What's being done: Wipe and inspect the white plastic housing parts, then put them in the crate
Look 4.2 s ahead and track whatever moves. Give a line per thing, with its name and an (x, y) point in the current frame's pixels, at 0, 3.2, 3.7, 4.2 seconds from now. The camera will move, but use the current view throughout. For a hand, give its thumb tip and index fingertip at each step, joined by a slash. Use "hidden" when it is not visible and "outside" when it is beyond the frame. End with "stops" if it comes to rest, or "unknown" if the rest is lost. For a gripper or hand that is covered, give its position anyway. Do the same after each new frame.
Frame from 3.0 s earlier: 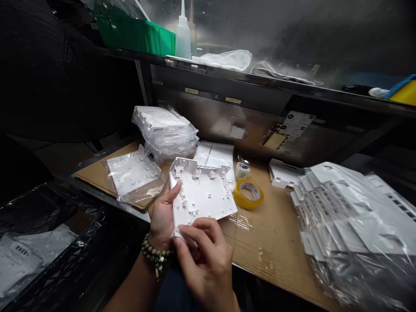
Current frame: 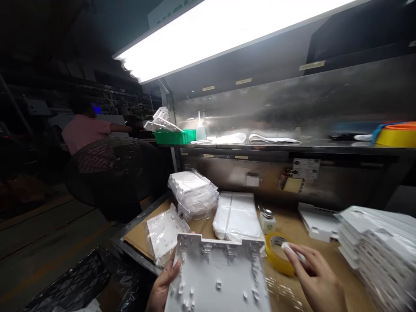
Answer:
white plastic housing: (218, 277) outside outside outside
small white wiping cloth: (291, 251) hidden (281, 249) hidden
left hand: (181, 258)/(183, 237) outside unknown

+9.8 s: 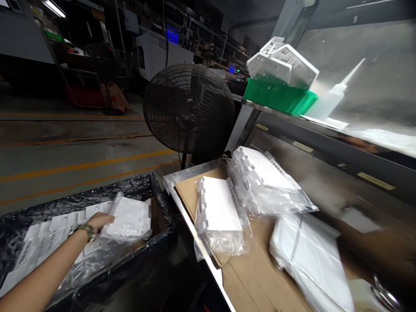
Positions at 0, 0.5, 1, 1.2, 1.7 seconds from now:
bagged white plastic housing: hidden (108, 261) outside outside outside
bagged white plastic housing: hidden (147, 248) outside outside outside

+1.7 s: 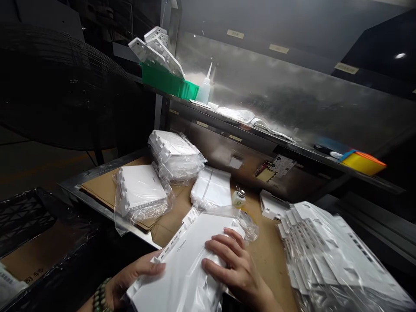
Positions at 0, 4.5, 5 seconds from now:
bagged white plastic housing: (194, 264) hidden (150, 188)
white plastic housing: hidden (324, 257) (207, 239)
left hand: (166, 265)/(184, 254) (239, 234)/(228, 196) (193, 242)/(170, 197)
right hand: (216, 262)/(205, 263) outside (253, 258)/(255, 242)

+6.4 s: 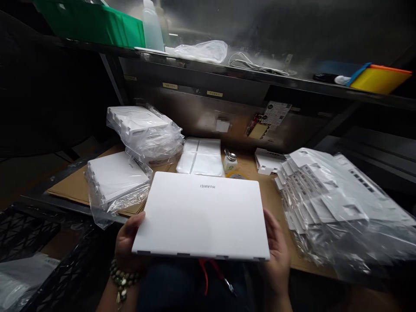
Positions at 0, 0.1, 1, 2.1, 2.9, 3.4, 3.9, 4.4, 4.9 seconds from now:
small white wiping cloth: (244, 186) (244, 186) (244, 186) (235, 180) (236, 155) (235, 155) (193, 185) (188, 211) (218, 194)
white plastic housing: (203, 215) (199, 213) (188, 223) (162, 209) (163, 206) (163, 204) (166, 199) (175, 205) (181, 209)
right hand: (259, 233)/(262, 214) (266, 238)/(250, 223) (247, 234)/(239, 221) (234, 176)/(238, 175) (235, 154)/(240, 154) (232, 154)/(234, 154) (194, 187)/(194, 183) (189, 210)/(185, 206) (211, 195)/(207, 194)

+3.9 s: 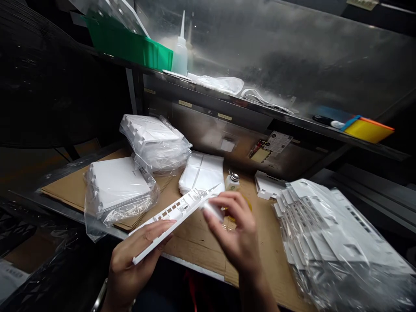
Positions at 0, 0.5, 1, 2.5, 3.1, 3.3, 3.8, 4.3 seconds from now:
small white wiping cloth: (213, 211) (205, 238) (230, 221) (234, 227) (190, 267) (186, 271) (176, 275) (190, 263)
white plastic housing: (174, 217) (181, 224) (186, 229) (199, 230) (191, 215) (188, 215) (188, 214) (184, 213)
left hand: (165, 237)/(172, 226) (172, 245)/(186, 236) (176, 246)/(190, 240) (184, 246)/(182, 222) (173, 210)/(167, 190) (173, 208)/(163, 189) (173, 210)/(162, 190) (163, 208)/(158, 191)
right hand: (208, 210)/(208, 205) (198, 233)/(197, 229) (219, 219)/(216, 218) (232, 232)/(233, 221) (184, 271)/(185, 258) (174, 272)/(171, 264) (173, 273)/(171, 264) (185, 261)/(183, 255)

